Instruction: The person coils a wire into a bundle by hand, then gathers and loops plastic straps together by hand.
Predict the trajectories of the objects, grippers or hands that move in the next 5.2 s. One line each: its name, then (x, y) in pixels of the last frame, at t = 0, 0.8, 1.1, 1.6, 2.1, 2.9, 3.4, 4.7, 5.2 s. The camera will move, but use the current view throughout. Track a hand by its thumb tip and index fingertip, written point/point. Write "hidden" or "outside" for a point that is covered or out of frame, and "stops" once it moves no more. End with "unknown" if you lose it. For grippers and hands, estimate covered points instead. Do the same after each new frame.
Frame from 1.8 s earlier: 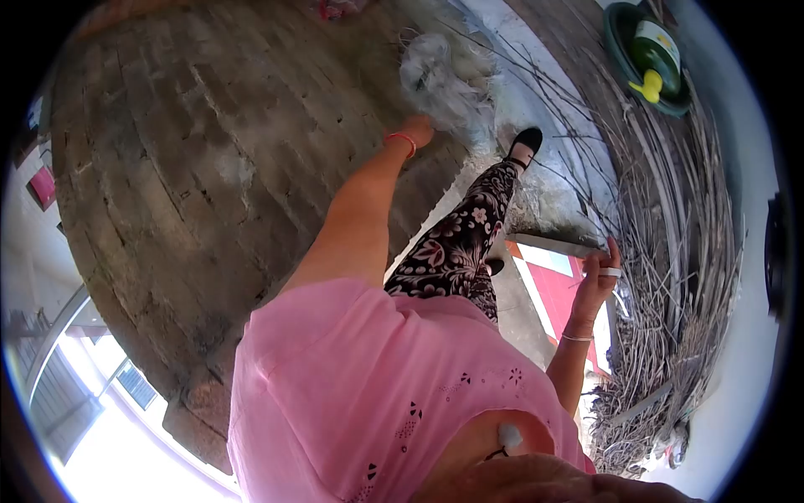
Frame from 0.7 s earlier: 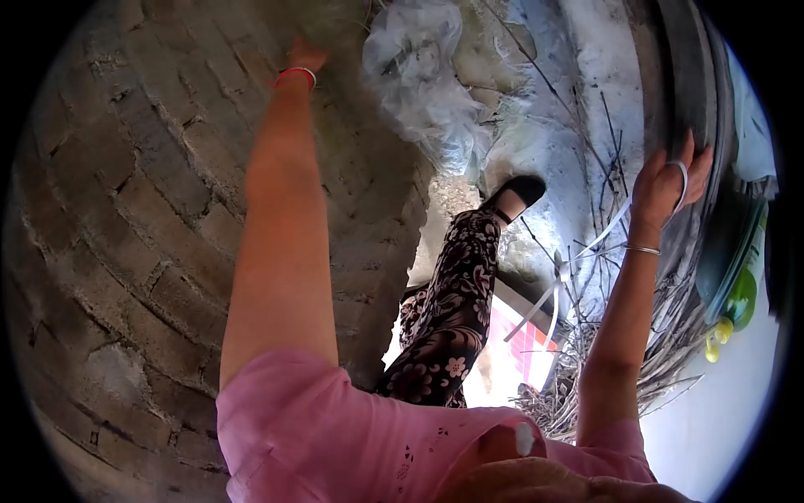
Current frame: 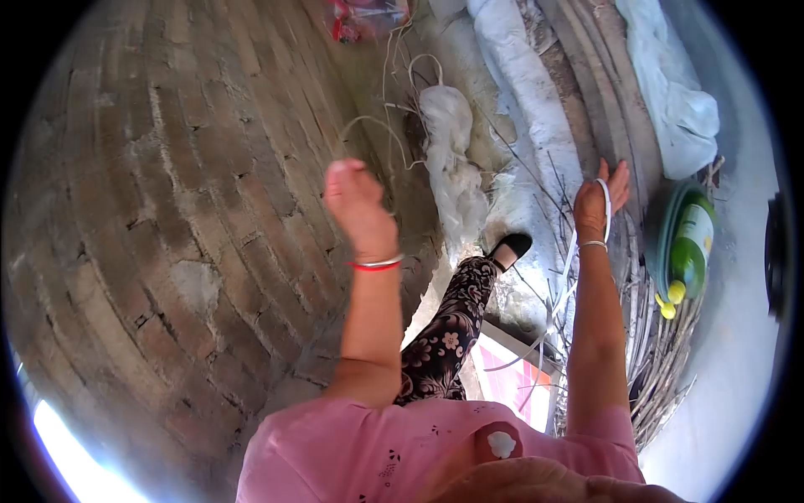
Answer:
long olive-gray wire: (374, 122) (586, 478) (679, 450) (572, 215) (580, 231) (700, 222) (705, 292) hidden (485, 494)
knotted white plastic strap: (562, 302) (542, 436) (586, 416) (582, 357) (585, 337) (601, 375) (594, 387) hidden (513, 436)
crumpled clear plastic sheet: (452, 163) (558, 271) (586, 279) (586, 200) (595, 197) (681, 122) (683, 165) stops
thin dark bent wire: hidden hidden hidden hidden (549, 456) (540, 474) (534, 486) hidden hidden
left hand: (341, 163)/(358, 170) outside outside (566, 247)/(560, 212) (563, 207)/(565, 201) (727, 283)/(718, 266) (540, 274)/(552, 260) unknown
right hand: (594, 181)/(607, 159) (609, 471)/(602, 442) outside/(615, 485) (611, 479)/(622, 466) (594, 467)/(601, 459) (590, 493)/(591, 495) (580, 494)/(580, 492) unknown

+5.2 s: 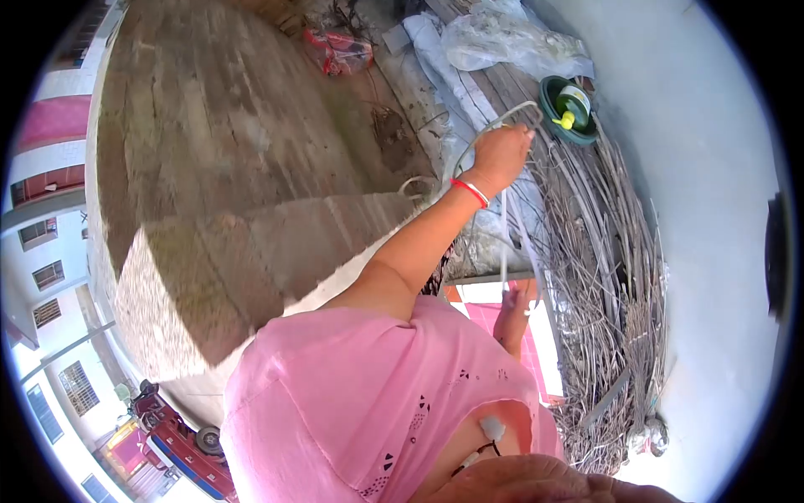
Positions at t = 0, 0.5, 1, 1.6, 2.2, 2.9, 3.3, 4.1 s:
long olive-gray wire: (484, 130) (403, 83) (394, 61) (454, 223) (569, 496) outside (513, 471) (501, 404)
knotted white plastic strap: (506, 207) (521, 156) (446, 159) (515, 406) (497, 490) (470, 464) (479, 474) (486, 463)
thin dark bent wire: hidden hidden hidden (517, 407) (558, 476) (526, 473) (507, 470) (515, 463)
tangled beige plastic strap: hidden hidden hidden (613, 323) (563, 450) (526, 437) (538, 490) (545, 469)
left hand: (532, 134)/(521, 140) (463, 101)/(455, 107) (452, 89)/(438, 99) (559, 250)/(545, 260) outside outside (532, 476)/(528, 474) (518, 402)/(519, 386)
right hand: (521, 290)/(514, 286) (495, 204)/(495, 199) (417, 220)/(416, 217) (573, 417)/(565, 419) (522, 470)/(533, 460) (525, 468)/(535, 461) (514, 487)/(537, 484) outside

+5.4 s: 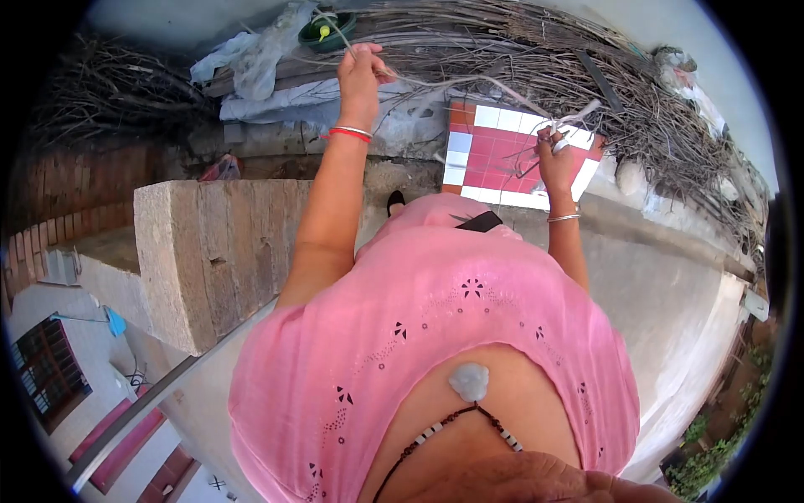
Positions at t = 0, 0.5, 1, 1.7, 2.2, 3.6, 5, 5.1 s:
long olive-gray wire: (344, 40) (206, 36) (308, 53) (326, 60) (358, 59) (615, 46) hidden hidden
knotted white plastic strap: (534, 163) (563, 178) (532, 130) (512, 76) (516, 86) stops
thin dark bent wire: (521, 163) (540, 160) (504, 104) (517, 39) hidden hidden hidden hidden
tangled beige plastic strap: (553, 116) (578, 125) (572, 54) (491, 22) (513, 34) stops
left hand: (367, 47)/(380, 50) (302, 42)/(313, 42) (328, 68)/(336, 65) (339, 97)/(344, 92) (376, 83)/(384, 82) (386, 27)/(397, 32) (546, 143)/(543, 111) (554, 129)/(548, 90)
right hand: (542, 140)/(538, 135) (573, 159)/(575, 154) (583, 65)/(576, 51) (552, 39)/(546, 42) (491, 127)/(485, 116) (631, 133)/(616, 149) unknown

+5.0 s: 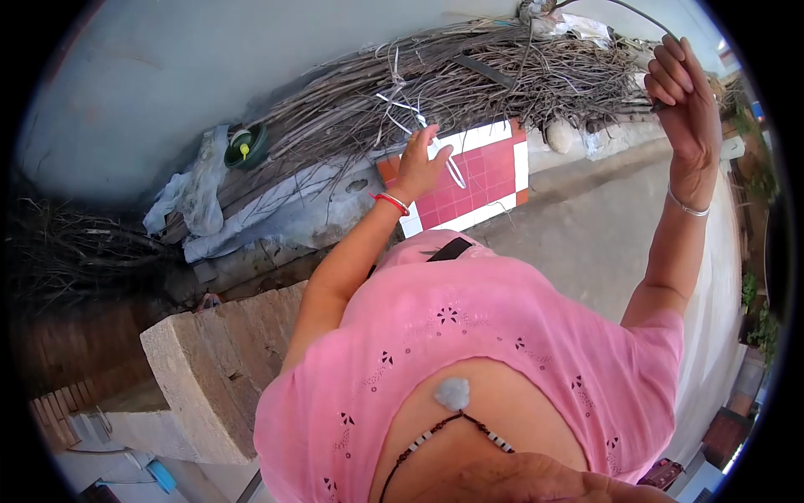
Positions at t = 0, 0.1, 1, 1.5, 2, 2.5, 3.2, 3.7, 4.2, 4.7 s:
long olive-gray wire: (616, 4) (624, 3) (715, 80) (670, 138) (649, 157) (585, 267) (682, 286) (666, 316) (629, 305) (620, 291)
left hand: (455, 153)/(440, 129) (454, 138)/(433, 109) (543, 133)/(536, 94) (561, 160)/(564, 152) (558, 215)/(551, 209) (539, 264)/(527, 253) (608, 243)/(605, 239) (603, 292)/(602, 283) (622, 278)/(613, 260) (619, 245)/(611, 237)

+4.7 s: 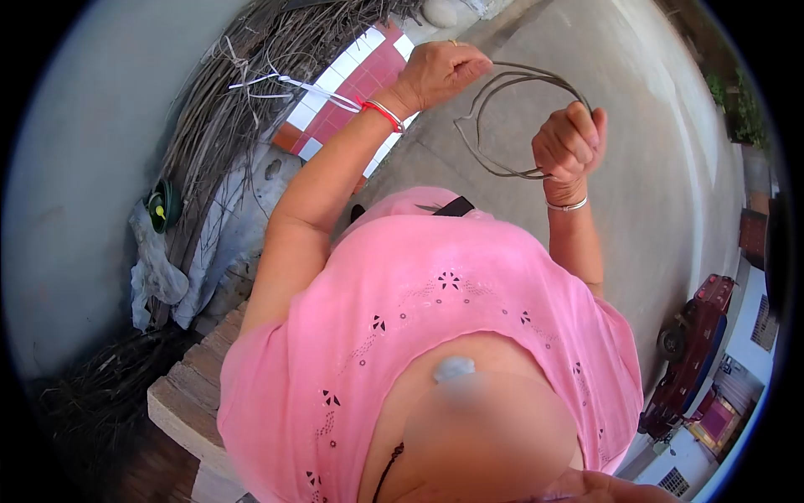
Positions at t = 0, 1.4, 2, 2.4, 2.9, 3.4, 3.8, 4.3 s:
long olive-gray wire: (521, 119) (470, 105) (472, 138) (464, 120) (457, 115) (444, 100) (395, 98) (338, 115)
left hand: (487, 67)/(477, 65) (477, 164)/(474, 161) (449, 98)/(440, 84) (464, 84)/(461, 70) (452, 88)/(445, 97) (422, 90)/(422, 104) (370, 93)/(366, 116) (329, 107)/(334, 114)
right hand: (605, 108)/(596, 141) (470, 87)/(462, 103) (475, 95)/(466, 114) (492, 74)/(496, 96) (499, 75)/(505, 100) (477, 85)/(492, 104) (421, 77)/(440, 94) (344, 95)/(347, 90)

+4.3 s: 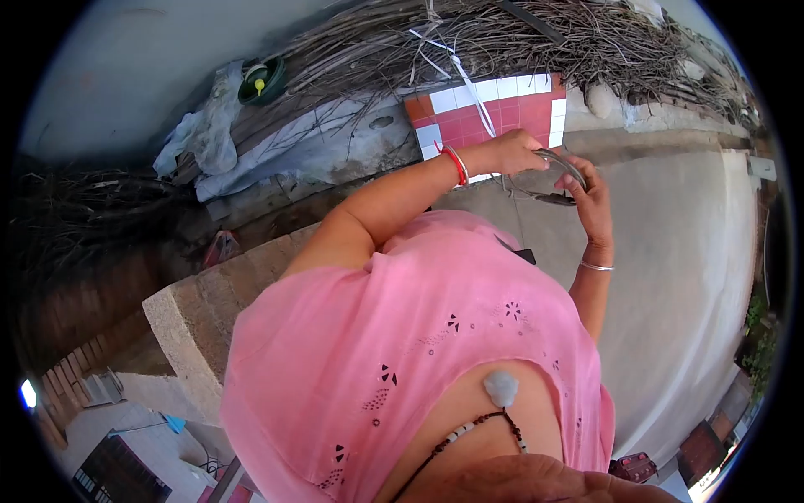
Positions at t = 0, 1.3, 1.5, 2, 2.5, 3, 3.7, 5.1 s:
long olive-gray wire: (546, 176) (388, 35) (340, 39) (326, 48) (325, 55) stops
tangled beige plastic strap: (432, 13) (432, 13) (432, 13) (432, 13) (432, 13) (432, 13) (432, 13) outside
left hand: (546, 165)/(541, 169) (375, 20)/(375, 26) (323, 36)/(326, 40) (310, 54)/(315, 54) (309, 58)/(305, 67) (345, 81)/(347, 84) (380, 82)/(382, 85) outside
right hand: (570, 173)/(570, 167) (441, 22)/(438, 23) (436, 40)/(431, 43) (421, 51)/(417, 55) (430, 52)/(428, 55) (438, 27)/(442, 31) (439, 33)/(443, 36) (613, 41)/(607, 42)

